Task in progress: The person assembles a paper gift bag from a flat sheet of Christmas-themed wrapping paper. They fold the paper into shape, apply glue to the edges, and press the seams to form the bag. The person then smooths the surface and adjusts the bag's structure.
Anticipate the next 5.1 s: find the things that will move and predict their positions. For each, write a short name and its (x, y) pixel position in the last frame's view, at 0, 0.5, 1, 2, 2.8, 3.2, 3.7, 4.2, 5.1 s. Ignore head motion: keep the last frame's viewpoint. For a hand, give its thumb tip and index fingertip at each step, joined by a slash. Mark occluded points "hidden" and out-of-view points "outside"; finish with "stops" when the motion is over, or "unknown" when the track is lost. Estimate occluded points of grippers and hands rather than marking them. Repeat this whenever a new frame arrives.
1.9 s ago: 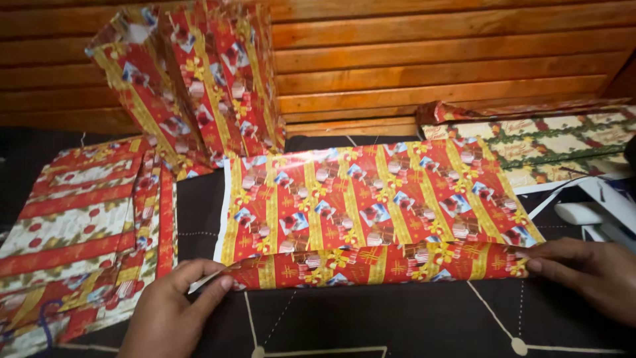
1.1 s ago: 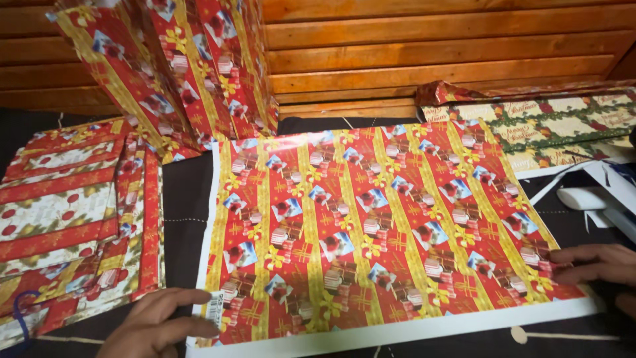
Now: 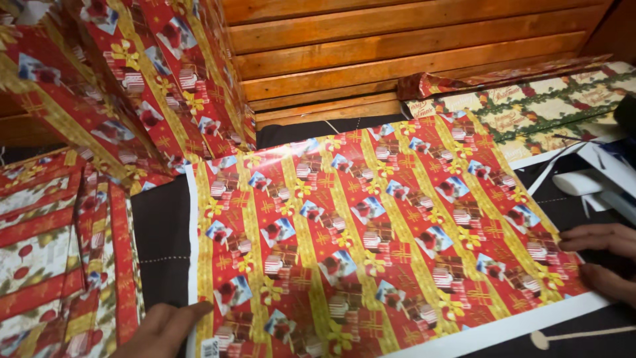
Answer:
red and gold Christmas wrapping paper sheet: (358, 231) (357, 234) (364, 228) (367, 225) (375, 225) (379, 232) (368, 232) stops
white glue bottle with green label and blue tip: (580, 184) (580, 184) (580, 184) hidden (530, 178) (377, 281) (366, 303) (264, 340) outside
left hand: (189, 348)/(206, 304) (203, 332)/(206, 304) (165, 345)/(162, 323) outside (224, 332)/(192, 296) outside/(206, 294) outside/(208, 291) outside/(209, 298) outside/(205, 299)
right hand: (586, 265)/(570, 245) (584, 260)/(569, 248) (583, 250)/(563, 234) (552, 193)/(545, 186) (500, 217)/(481, 205) (395, 271)/(381, 245) (369, 326)/(362, 304) outside/(256, 329) outside

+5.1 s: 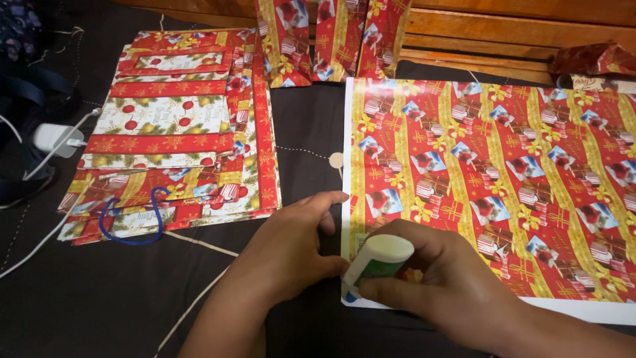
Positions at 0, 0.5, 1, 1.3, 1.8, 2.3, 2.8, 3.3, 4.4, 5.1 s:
white glue bottle with green label and blue tip: (378, 264) (388, 265) (411, 266) (422, 266) (391, 266) (422, 266) (453, 268) (486, 272) (569, 279) (618, 284)
left hand: (344, 271)/(345, 194) (345, 272)/(346, 194) (347, 271)/(347, 194) (346, 268)/(344, 194) (349, 269)/(346, 194) (346, 268)/(344, 195) (346, 269)/(341, 195) (344, 267)/(337, 195) (327, 264)/(320, 198) (315, 262)/(310, 199)
right hand: (367, 290)/(354, 267) (378, 294)/(368, 267) (401, 292)/(387, 262) (411, 292)/(394, 260) (381, 297)/(364, 258) (412, 293)/(399, 264) (442, 295)/(426, 260) (472, 296)/(461, 268) (551, 302)/(547, 272) (599, 302)/(594, 269)

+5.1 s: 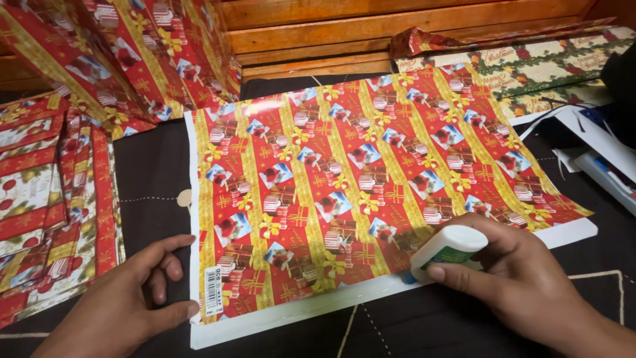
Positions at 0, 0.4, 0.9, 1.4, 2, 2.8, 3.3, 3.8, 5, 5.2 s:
white glue bottle with green label and blue tip: (447, 251) (469, 248) (498, 240) (530, 231) (567, 221) (615, 211) (633, 207) outside (584, 189) (584, 189)
left hand: (195, 315)/(185, 249) (192, 312)/(183, 247) (186, 313)/(177, 248) (176, 315)/(171, 248) (174, 313)/(166, 250) (173, 313)/(166, 249) (173, 311)/(166, 249) (170, 300)/(165, 242) (321, 326)/(328, 295) (308, 319)/(316, 284)
right hand: (437, 272)/(430, 242) (456, 267)/(453, 237) (483, 257)/(481, 234) (516, 247)/(515, 220) (555, 234)/(554, 216) (590, 218)/(598, 210) (611, 214)/(628, 203) outside (506, 278)/(472, 239) (481, 274)/(454, 239)

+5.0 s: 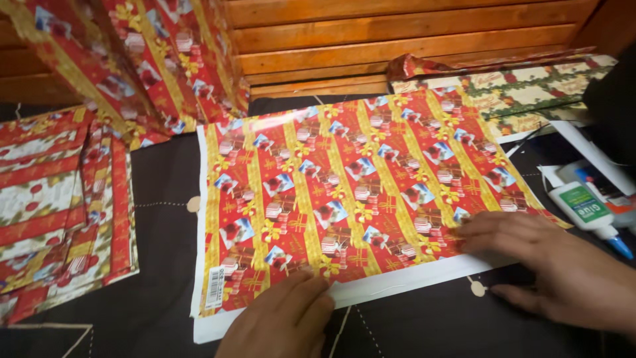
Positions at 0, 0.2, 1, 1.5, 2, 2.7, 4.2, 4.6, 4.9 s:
left hand: (318, 331)/(326, 300) (305, 322)/(314, 288) (282, 320)/(276, 310) (280, 320)/(279, 305) (298, 314)/(307, 299) (314, 320)/(315, 310) (317, 308)/(316, 291) (305, 308)/(310, 292) (299, 310)/(310, 287)
right hand: (500, 293)/(466, 253) (474, 287)/(447, 252) (445, 246)/(442, 240) (456, 257)/(450, 250) (449, 269)/(443, 260) (446, 269)/(438, 257) (475, 285)/(459, 260) (489, 278)/(476, 254) (507, 271)/(494, 254)

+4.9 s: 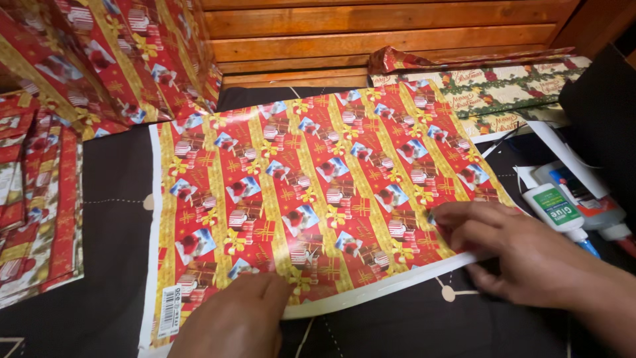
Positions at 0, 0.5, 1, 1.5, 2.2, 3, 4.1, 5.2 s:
red and gold Christmas wrapping paper sheet: (324, 197) (319, 192) (314, 193) (318, 194) (312, 198) (314, 199) (312, 199) (309, 208)
left hand: (267, 318)/(279, 293) (257, 316)/(272, 289) (248, 323)/(258, 308) (239, 344)/(243, 317) (266, 338)/(283, 304) (275, 328)/(280, 310) (276, 333)/(278, 324) (173, 313)/(157, 281)
right hand: (476, 272)/(465, 254) (530, 255)/(527, 237) (536, 257)/(526, 237) (534, 248)/(531, 241) (470, 277)/(454, 253) (468, 267)/(458, 248) (459, 261)/(444, 245) (396, 310)/(369, 266)

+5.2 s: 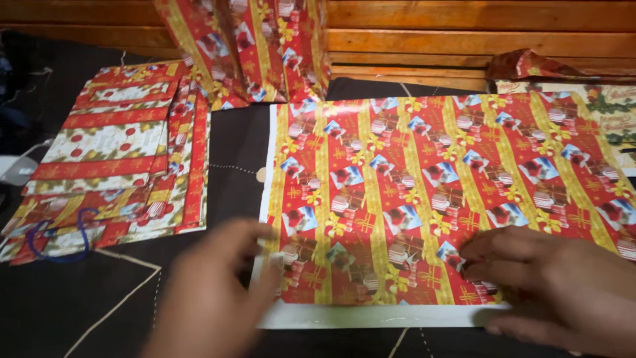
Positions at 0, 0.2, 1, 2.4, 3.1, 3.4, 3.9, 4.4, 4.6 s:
red and gold Christmas wrapping paper sheet: (437, 199) (430, 198) (428, 199) (428, 200) (432, 200) (427, 193) stops
left hand: (293, 266)/(281, 236) (272, 252)/(247, 240) (269, 269)/(250, 253) (261, 288)/(251, 254) (346, 321)/(348, 293) (375, 330)/(374, 317) (335, 337)/(334, 317) (339, 330)/(342, 312) (335, 330)/(334, 319)
right hand: (496, 327)/(469, 275) (487, 316)/(468, 278) (492, 298)/(479, 280) (503, 279)/(488, 267) (502, 285)/(490, 277) (519, 329)/(489, 269) (535, 314)/(521, 281) (523, 302)/(522, 290) (524, 298)/(527, 290)

